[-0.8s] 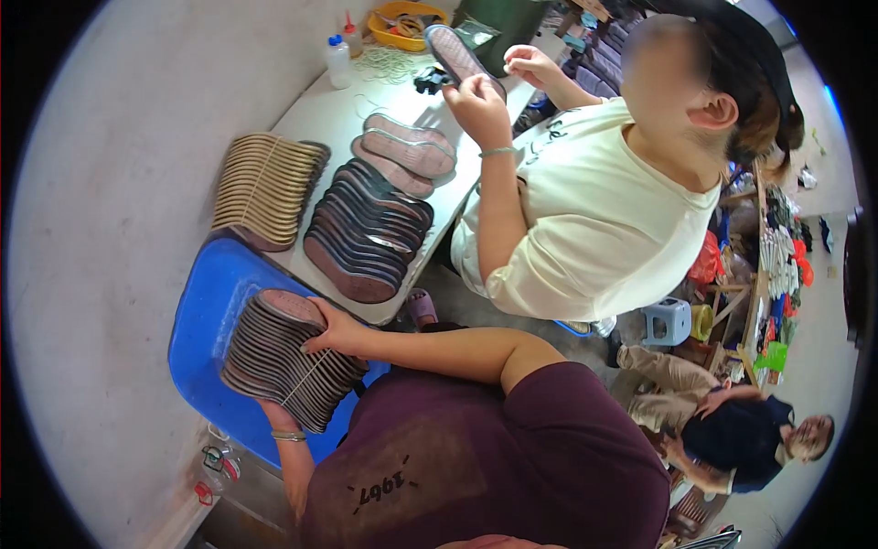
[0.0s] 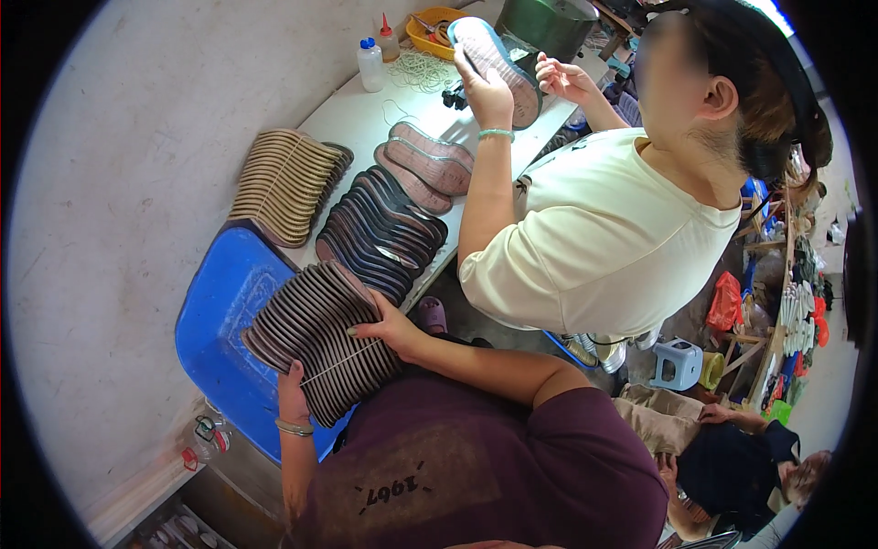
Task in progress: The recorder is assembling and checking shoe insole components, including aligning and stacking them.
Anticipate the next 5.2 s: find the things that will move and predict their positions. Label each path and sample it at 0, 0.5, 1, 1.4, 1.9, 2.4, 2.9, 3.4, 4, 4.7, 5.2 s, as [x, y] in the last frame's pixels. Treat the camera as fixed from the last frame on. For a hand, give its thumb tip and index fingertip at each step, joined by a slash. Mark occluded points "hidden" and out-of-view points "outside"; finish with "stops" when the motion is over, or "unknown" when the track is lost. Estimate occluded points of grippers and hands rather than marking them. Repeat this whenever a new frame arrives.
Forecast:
tied bundle of dark insoles: [325, 343] [330, 341] [338, 353] [341, 351] [345, 344] [349, 331] [349, 330] [350, 335] [360, 314] [367, 262] [369, 263]
left hand: [290, 360]/[293, 344] [302, 354]/[300, 331] [312, 366]/[311, 335] [315, 361]/[322, 339] [316, 354]/[323, 330] [317, 341]/[324, 316] [324, 340]/[329, 315] [325, 347]/[329, 322] [332, 312]/[329, 290] [375, 279]/[371, 273] [368, 276]/[362, 269]
right hand: [352, 332]/[350, 288] [359, 340]/[367, 292] [359, 361]/[376, 310] [364, 355]/[372, 311] [377, 343]/[381, 307] [396, 326]/[392, 296] [385, 324]/[388, 292] [390, 324]/[393, 292] [395, 324]/[404, 289] [398, 275]/[433, 236] [405, 277]/[441, 237]

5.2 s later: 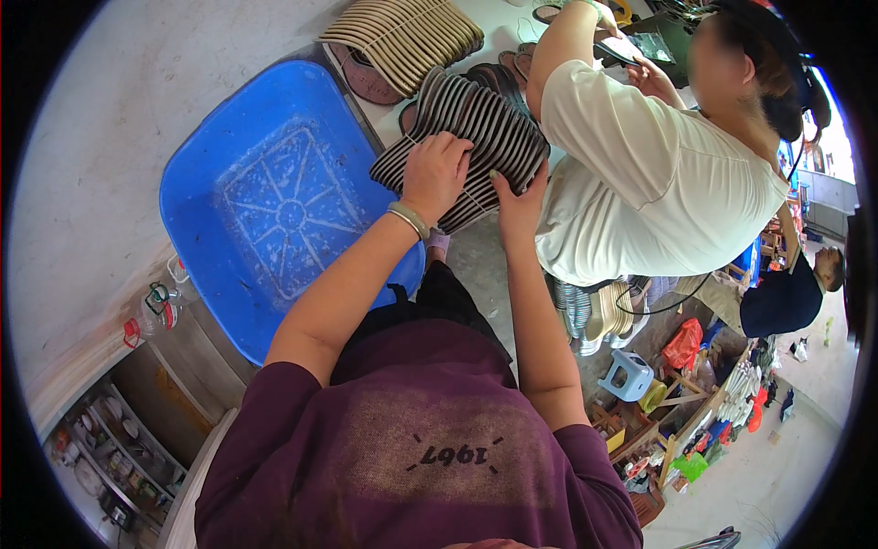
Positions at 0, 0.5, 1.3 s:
tied bundle of dark insoles: [468, 147] [467, 138] [445, 143]
left hand: [466, 158]/[465, 148] [466, 157]/[465, 152] [435, 162]/[432, 155]
right hand: [496, 177]/[542, 156] [493, 194]/[542, 167] [471, 195]/[491, 161]

